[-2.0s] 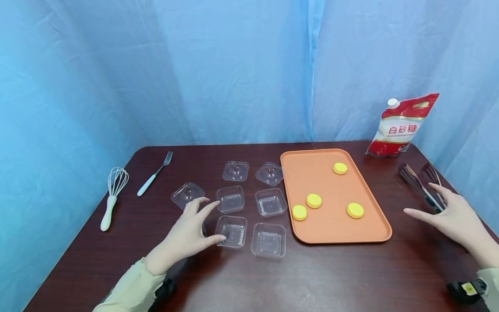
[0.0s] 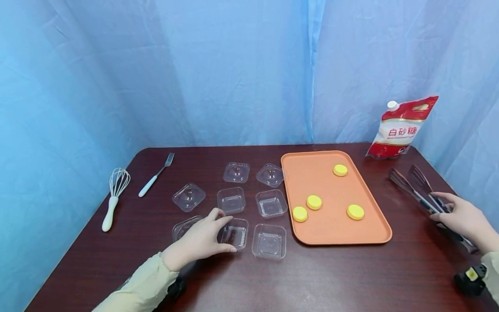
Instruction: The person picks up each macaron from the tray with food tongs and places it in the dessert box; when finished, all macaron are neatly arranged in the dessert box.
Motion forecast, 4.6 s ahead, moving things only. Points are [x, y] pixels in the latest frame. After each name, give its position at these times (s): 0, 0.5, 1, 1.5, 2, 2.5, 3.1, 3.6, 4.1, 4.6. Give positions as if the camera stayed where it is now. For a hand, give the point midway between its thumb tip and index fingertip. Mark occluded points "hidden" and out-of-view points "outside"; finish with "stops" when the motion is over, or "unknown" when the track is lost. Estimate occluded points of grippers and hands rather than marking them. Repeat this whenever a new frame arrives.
metal food tongs: [434, 205] [431, 201] [418, 194] [406, 200] [399, 206] [395, 216] stops
right hand: [437, 204] [428, 197] [416, 191] [404, 202] [402, 212] [402, 222] [403, 226] [406, 226] stops

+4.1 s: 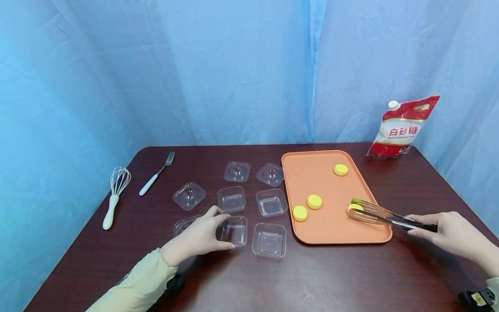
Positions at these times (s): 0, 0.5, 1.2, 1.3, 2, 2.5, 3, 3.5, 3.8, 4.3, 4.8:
metal food tongs: [396, 219] [396, 219] [394, 215] [393, 215] [378, 205] [364, 204] [344, 204] [325, 203] [315, 204] [299, 209] [287, 215]
yellow macaron: [356, 210] [354, 210] [353, 205] [352, 205] [338, 196] [323, 197] [303, 199] [285, 200] [276, 202] [262, 209] [252, 217]
right hand: [409, 226] [409, 225] [406, 220] [405, 219] [390, 210] [376, 208] [357, 208] [337, 206] [328, 207] [312, 212] [300, 215]

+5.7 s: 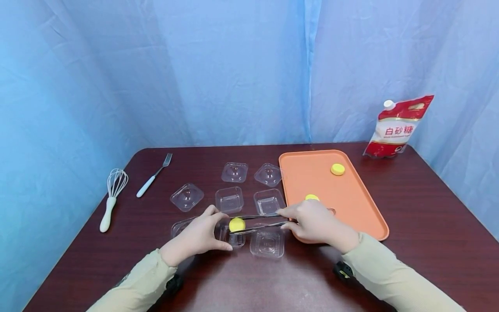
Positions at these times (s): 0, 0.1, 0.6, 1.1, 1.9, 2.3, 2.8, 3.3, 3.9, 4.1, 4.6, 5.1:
metal food tongs: [271, 221] [270, 221] [266, 220] [265, 220] [266, 221] [268, 221] [277, 215] [300, 206] [334, 204] [340, 204] [345, 206] [346, 208]
left hand: [235, 232] [235, 232] [235, 232] [235, 232] [235, 233] [235, 232] [235, 232] [235, 232] [235, 231] [235, 231] [235, 230] [243, 225]
right hand: [282, 218] [281, 218] [276, 217] [275, 217] [276, 218] [279, 218] [289, 215] [311, 210] [346, 209] [352, 210] [357, 211] [358, 212]

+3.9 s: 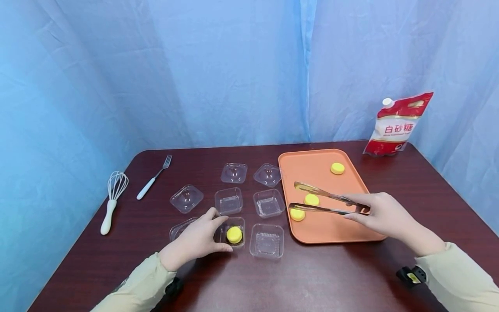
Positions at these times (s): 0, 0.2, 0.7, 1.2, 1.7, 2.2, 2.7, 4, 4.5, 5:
metal food tongs: [334, 204] [340, 203] [344, 205] [346, 207] [345, 208] [344, 208] [344, 208] [342, 208] [343, 206] [344, 204]
left hand: [234, 232] [235, 232] [234, 231] [242, 226] [257, 229] [269, 236] [269, 239] unknown
right hand: [346, 209] [352, 209] [357, 211] [357, 211] [356, 212] [355, 213] [355, 213] [354, 211] [355, 209] [358, 208]

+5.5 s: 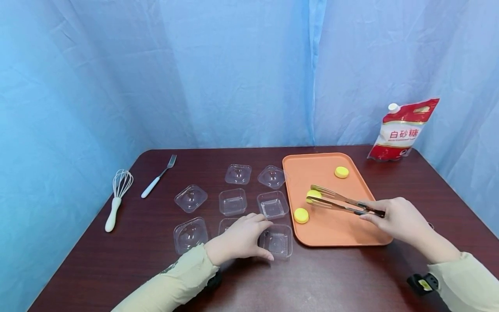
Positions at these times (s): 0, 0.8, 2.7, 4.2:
metal food tongs: [349, 205] [348, 207] [323, 230] [313, 234]
yellow macaron: [313, 197] [310, 199] [285, 230] [277, 236]
right hand: [362, 209] [361, 211] [336, 230] [327, 233]

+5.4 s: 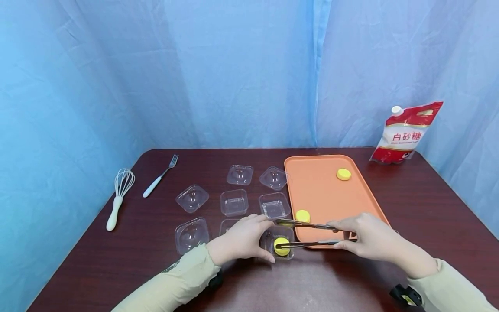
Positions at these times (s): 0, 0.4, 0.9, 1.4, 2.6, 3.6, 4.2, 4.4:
metal food tongs: [320, 235] [323, 230] [333, 221] [338, 219] [337, 223] stops
left hand: [279, 242] [278, 241] [278, 241] [278, 241] [248, 203] [236, 199] stops
right hand: [331, 235] [336, 232] [345, 225] [351, 223] stops

